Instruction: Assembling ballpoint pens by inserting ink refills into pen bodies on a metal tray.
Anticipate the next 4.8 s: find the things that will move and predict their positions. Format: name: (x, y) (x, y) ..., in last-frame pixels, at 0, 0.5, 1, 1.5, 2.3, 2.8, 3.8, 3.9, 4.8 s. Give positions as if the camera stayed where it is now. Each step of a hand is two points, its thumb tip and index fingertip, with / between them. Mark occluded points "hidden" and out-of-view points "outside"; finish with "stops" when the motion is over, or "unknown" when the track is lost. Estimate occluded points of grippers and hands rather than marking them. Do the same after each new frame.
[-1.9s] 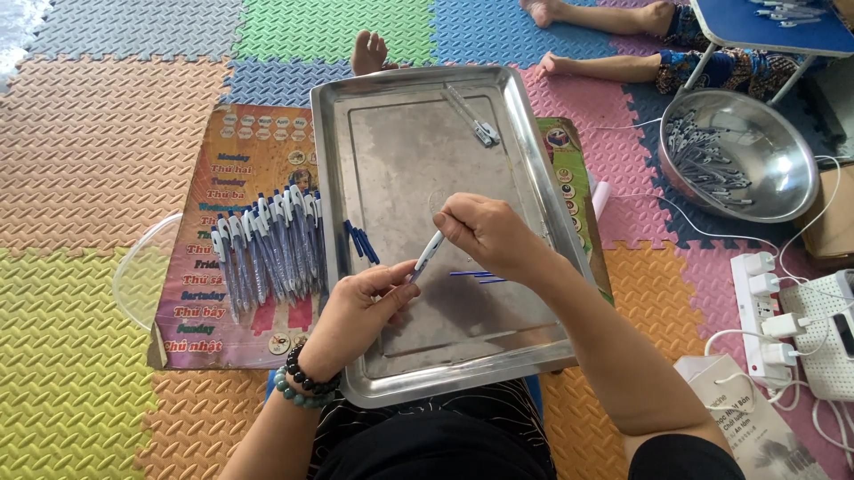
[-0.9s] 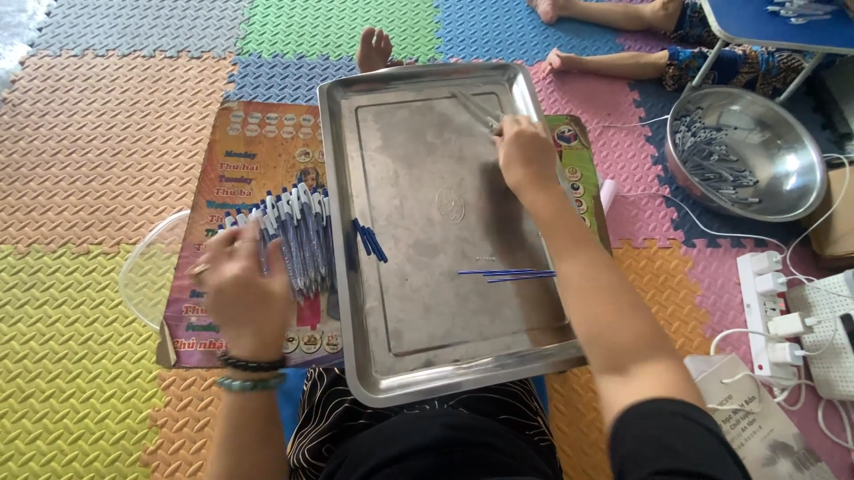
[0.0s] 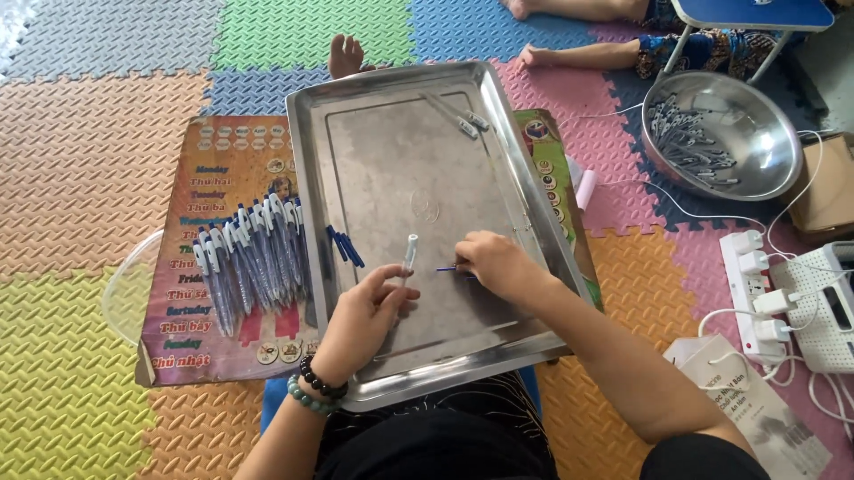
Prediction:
clear pen body with white top: (407, 263) (432, 268) (407, 262) (419, 273) (320, 262) (387, 264) (400, 265) stops
thin blue ink refill: (448, 269) (448, 269) (452, 265) (448, 196) hidden hidden hidden hidden hidden
dark blue pen plunger: (355, 252) (355, 252) (355, 252) (355, 252) (374, 249) (403, 232) (418, 234) (421, 235) (423, 242)
dark blue pen plunger: (348, 249) (348, 249) (348, 249) (348, 249) (368, 248) (412, 241) (402, 243) stops
left hand: (406, 297)/(413, 271) (421, 300)/(428, 276) (404, 291)/(411, 259) (413, 300)/(422, 265) (332, 273)/(334, 238) (387, 286)/(389, 249) (395, 285)/(402, 251) (395, 287)/(402, 254) (393, 286)/(400, 264)
right hand: (460, 268)/(463, 263) (445, 231)/(440, 222) (454, 265)/(458, 263) (463, 179)/(473, 146) (376, 258)/(384, 245) (409, 234)/(404, 225) (422, 227)/(416, 222) (428, 229)/(414, 227) (416, 229)/(432, 249)

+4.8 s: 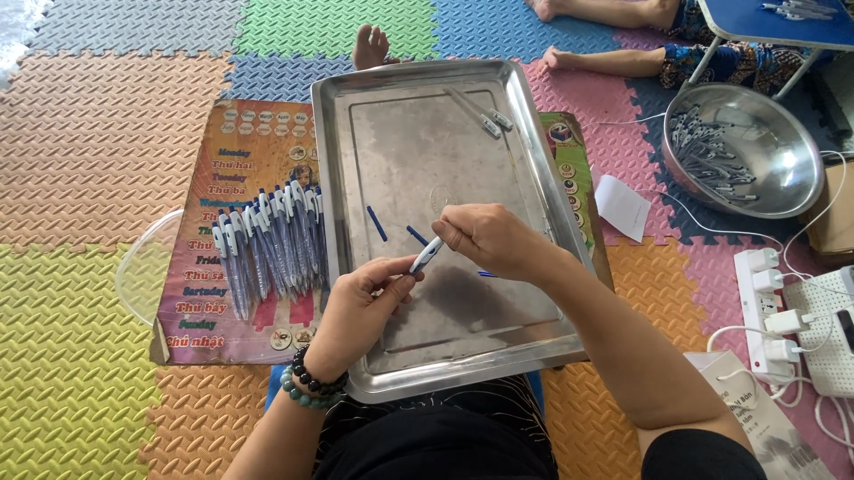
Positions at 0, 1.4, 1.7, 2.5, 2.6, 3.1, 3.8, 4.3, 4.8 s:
clear pen body with white top: (420, 261) (246, 235) hidden hidden hidden hidden hidden hidden hidden
clear pen body with white top: (478, 116) (460, 131) (437, 234) (449, 264) (452, 266) (461, 274) (432, 260) (443, 270) (423, 260)
thin blue ink refill: (486, 273) (486, 273) (486, 273) (486, 273) (486, 273) (486, 273) (492, 273) (507, 202) (440, 216)
left hand: (411, 279)/(419, 258) (303, 224)/(301, 205) (415, 249)/(423, 223) (442, 290)/(443, 269) (445, 293)/(446, 272) (450, 294)/(454, 272) (429, 282)/(438, 257) (437, 291)/(444, 265) (416, 287)/(424, 261)
right hand: (437, 224)/(451, 245) (485, 136)/(486, 132) (459, 217)/(457, 210) (536, 244)/(540, 242) (529, 233)/(529, 231) (478, 233)/(476, 228) (498, 275)/(504, 274) (515, 192)/(522, 162) (440, 230)/(446, 199)

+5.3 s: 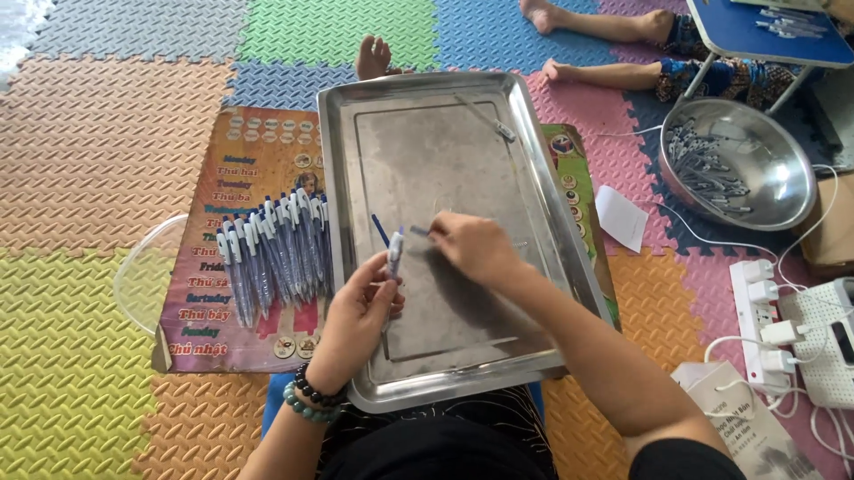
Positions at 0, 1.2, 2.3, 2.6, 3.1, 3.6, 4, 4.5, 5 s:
clear pen body with white top: (392, 267) (437, 278) (442, 288) (408, 263) (244, 246) hidden hidden hidden hidden
clear pen body with white top: (491, 123) (491, 123) (491, 123) (491, 123) (488, 117) (444, 265) (465, 283) (463, 292) (455, 294)
thin blue ink refill: (524, 290) (524, 290) (524, 290) (524, 290) (524, 290) (524, 290) (524, 290) (521, 266) (518, 243)
dark blue pen plunger: (422, 232) (469, 241) (459, 256) hidden hidden hidden hidden hidden hidden
left hand: (392, 287)/(392, 255) (426, 295)/(440, 262) (438, 312)/(443, 274) (403, 295)/(410, 272) (278, 263)/(255, 241) (438, 288)/(446, 251) (458, 312)/(462, 282) (457, 316)/(465, 289) (446, 309)/(455, 286)
right hand: (437, 241)/(436, 236) (465, 242)/(463, 227) (453, 239)/(467, 264) (461, 205)/(461, 217) (495, 130)/(506, 123) (502, 248)/(498, 236) (522, 262)/(523, 258) (494, 282)/(482, 271) (517, 244)/(526, 227)

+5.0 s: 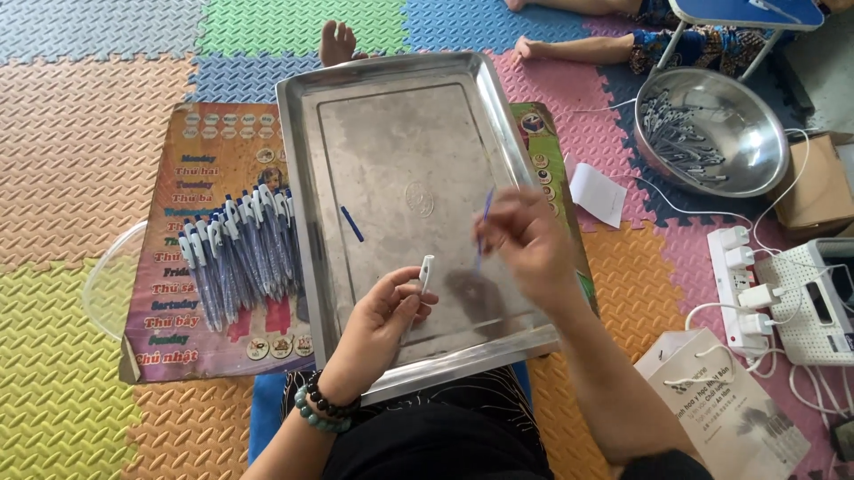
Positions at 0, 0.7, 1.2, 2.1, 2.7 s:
clear pen body with white top: (423, 283) (358, 273) (327, 273) (382, 275) (389, 288)
dark blue pen plunger: (352, 223) (352, 223) (370, 194) (407, 226) (415, 242)
left hand: (415, 299)/(424, 275) (357, 290)/(360, 258) (335, 282)/(337, 248) (377, 294)/(389, 262) (386, 307)/(403, 271)
right hand: (482, 227)/(489, 210) (387, 209)/(381, 205) (370, 205)/(367, 155) (401, 229)/(401, 206) (416, 236)/(404, 230)

